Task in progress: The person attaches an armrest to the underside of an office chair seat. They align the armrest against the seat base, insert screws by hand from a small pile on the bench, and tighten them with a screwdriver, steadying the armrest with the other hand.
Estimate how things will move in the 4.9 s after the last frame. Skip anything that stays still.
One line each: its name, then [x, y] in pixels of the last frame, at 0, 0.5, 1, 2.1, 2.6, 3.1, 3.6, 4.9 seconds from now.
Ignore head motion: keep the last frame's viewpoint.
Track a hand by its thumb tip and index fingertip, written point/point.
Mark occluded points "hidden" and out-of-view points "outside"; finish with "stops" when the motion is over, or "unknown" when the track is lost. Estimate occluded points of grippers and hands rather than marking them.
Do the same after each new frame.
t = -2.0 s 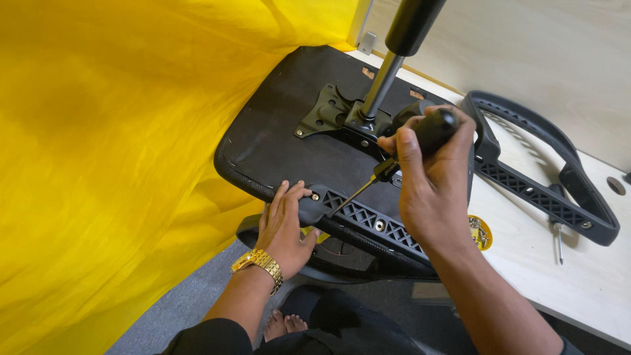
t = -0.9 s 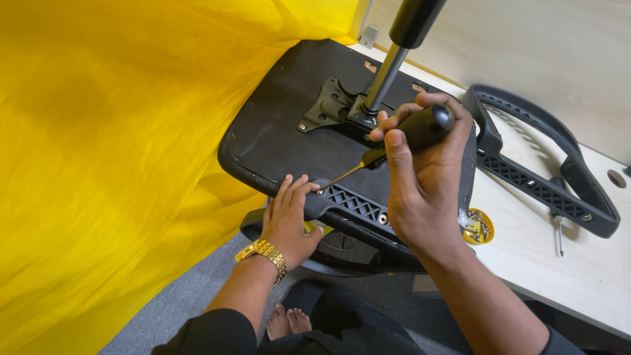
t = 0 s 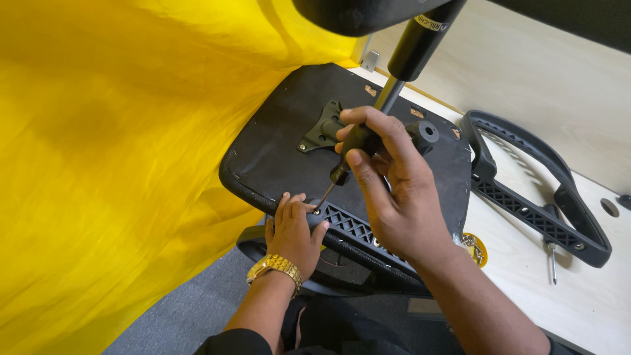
black-handled screwdriver: [347, 161] [365, 163] [377, 152] [386, 135] [383, 140] [381, 147] [374, 146] [362, 143]
right hand: [347, 157]/[345, 116] [367, 155]/[362, 122] [375, 155]/[368, 124] [392, 142]/[376, 107] [389, 141]/[375, 97] [388, 150]/[370, 116] [375, 145]/[356, 107] [363, 153]/[347, 122]

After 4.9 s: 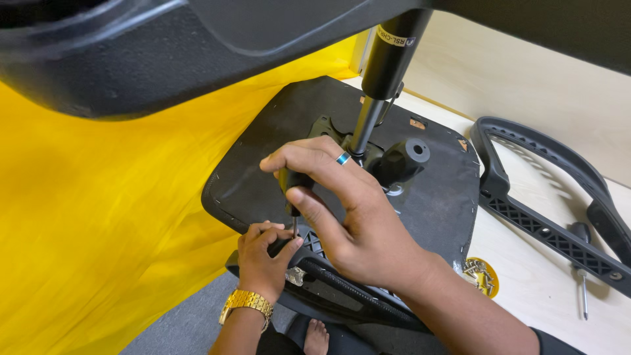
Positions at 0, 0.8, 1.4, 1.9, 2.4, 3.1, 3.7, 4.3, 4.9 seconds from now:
black-handled screwdriver: [294, 187] [290, 182] [299, 191] [302, 198] [308, 190] [279, 193] [278, 194] [288, 189] [289, 190]
right hand: [297, 198]/[275, 164] [304, 189]/[276, 154] [298, 198]/[276, 170] [303, 193]/[282, 165] [313, 189]/[291, 156] [275, 204]/[260, 169] [279, 211]/[257, 172] [278, 200]/[265, 161] [279, 200]/[263, 163]

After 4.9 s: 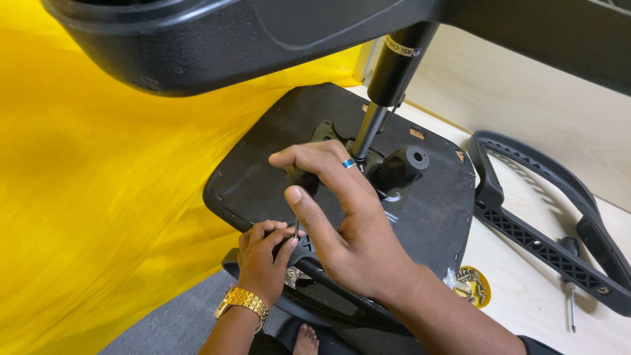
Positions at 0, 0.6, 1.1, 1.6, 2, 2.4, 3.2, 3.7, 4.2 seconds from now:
black-handled screwdriver: [301, 183] [301, 185] [307, 183] [293, 192] [291, 192] [285, 184] [307, 183] [300, 193] [286, 196]
right hand: [291, 192]/[278, 156] [305, 194]/[288, 146] [312, 178]/[293, 143] [291, 202]/[266, 163] [284, 211]/[263, 168] [282, 199]/[261, 160] [296, 194]/[287, 154] [289, 208]/[279, 169] [273, 209]/[260, 172]

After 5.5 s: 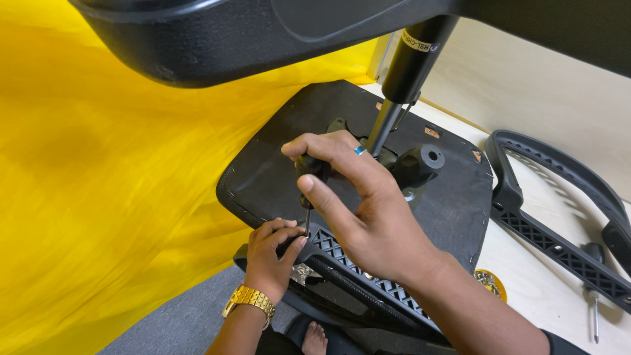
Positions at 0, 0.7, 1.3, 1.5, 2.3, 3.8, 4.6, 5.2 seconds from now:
black-handled screwdriver: [310, 175] [319, 173] [314, 174] [310, 182] [312, 175] [318, 210] [315, 197] [320, 180]
right hand: [303, 185]/[290, 143] [321, 171]/[303, 133] [319, 188]/[292, 149] [304, 195]/[286, 161] [308, 190]/[293, 153] [311, 217]/[299, 188] [307, 198]/[294, 162] [310, 183]/[303, 146]

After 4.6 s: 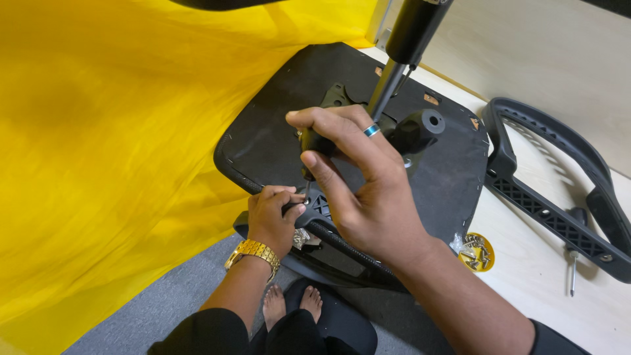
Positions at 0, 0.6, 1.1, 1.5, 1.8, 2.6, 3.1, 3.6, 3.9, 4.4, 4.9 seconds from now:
black-handled screwdriver: [312, 151] [317, 134] [317, 119] [308, 126] [313, 133] [300, 150] [294, 149] [288, 154] [289, 154] [286, 151] [280, 139]
right hand: [304, 153]/[290, 112] [307, 138]/[299, 97] [309, 127]/[307, 84] [301, 135]/[293, 90] [301, 139]/[299, 97] [300, 142]/[294, 110] [280, 158]/[277, 120] [271, 163]/[261, 119] [283, 157]/[272, 111] [278, 153]/[270, 108] [274, 144]/[262, 100]

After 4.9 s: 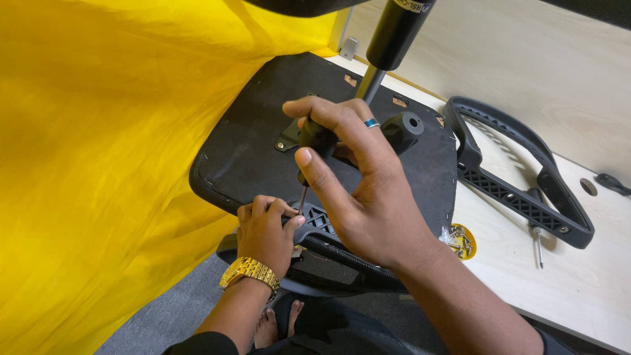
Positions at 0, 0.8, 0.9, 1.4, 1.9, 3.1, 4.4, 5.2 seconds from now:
black-handled screwdriver: [312, 150] [325, 148] [325, 146] [319, 151] [301, 161] [288, 161] [318, 150] [326, 147]
right hand: [303, 156]/[292, 110] [312, 150]/[308, 111] [313, 146]/[310, 105] [306, 154]/[295, 111] [283, 177]/[268, 132] [286, 177]/[263, 134] [309, 153]/[304, 109] [318, 147]/[313, 102]

